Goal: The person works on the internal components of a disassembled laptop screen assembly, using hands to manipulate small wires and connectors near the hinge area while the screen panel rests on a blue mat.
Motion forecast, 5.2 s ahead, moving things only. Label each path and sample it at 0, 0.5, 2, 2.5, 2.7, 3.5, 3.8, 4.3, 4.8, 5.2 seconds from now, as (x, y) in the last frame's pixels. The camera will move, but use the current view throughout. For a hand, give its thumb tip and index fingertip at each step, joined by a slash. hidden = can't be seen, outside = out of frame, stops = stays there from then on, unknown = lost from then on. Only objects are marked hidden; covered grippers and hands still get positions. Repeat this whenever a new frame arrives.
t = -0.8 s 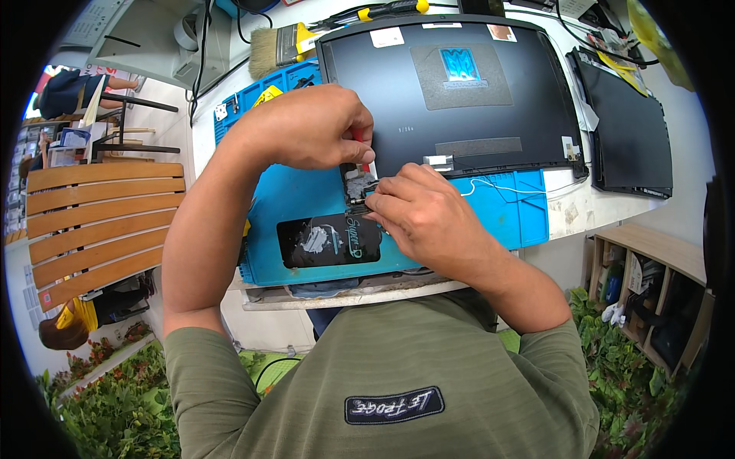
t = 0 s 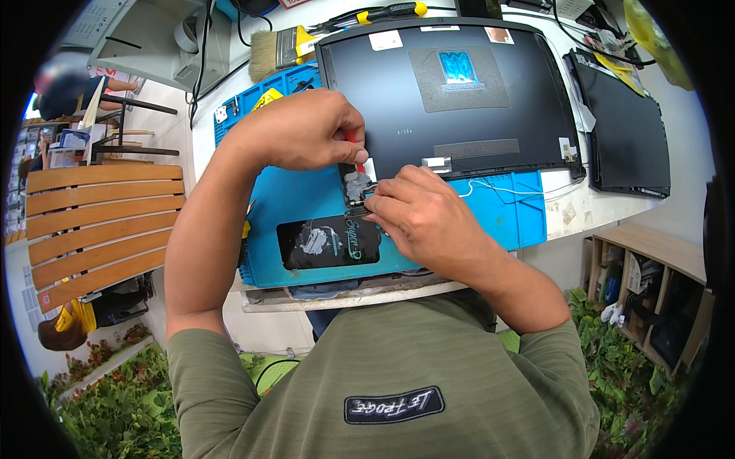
small red-handled spatula tool: (351, 141) (346, 139) (329, 148) (317, 155) (315, 156) (319, 162) (322, 164) stops
left hand: (358, 161)/(343, 153) (355, 157)/(341, 149) (342, 162)/(323, 162) (333, 165)/(308, 171) (332, 165)/(307, 172) (334, 175)/(319, 179) (336, 180)/(326, 181) stops

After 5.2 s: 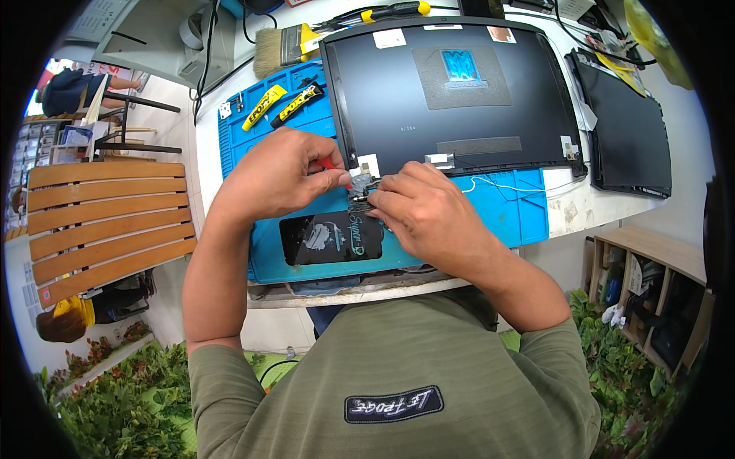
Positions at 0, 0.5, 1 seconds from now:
small red-handled spatula tool: (328, 165) (327, 153) (294, 174)
left hand: (343, 180)/(329, 177) (347, 167)/(334, 170) (273, 168)/(296, 169)

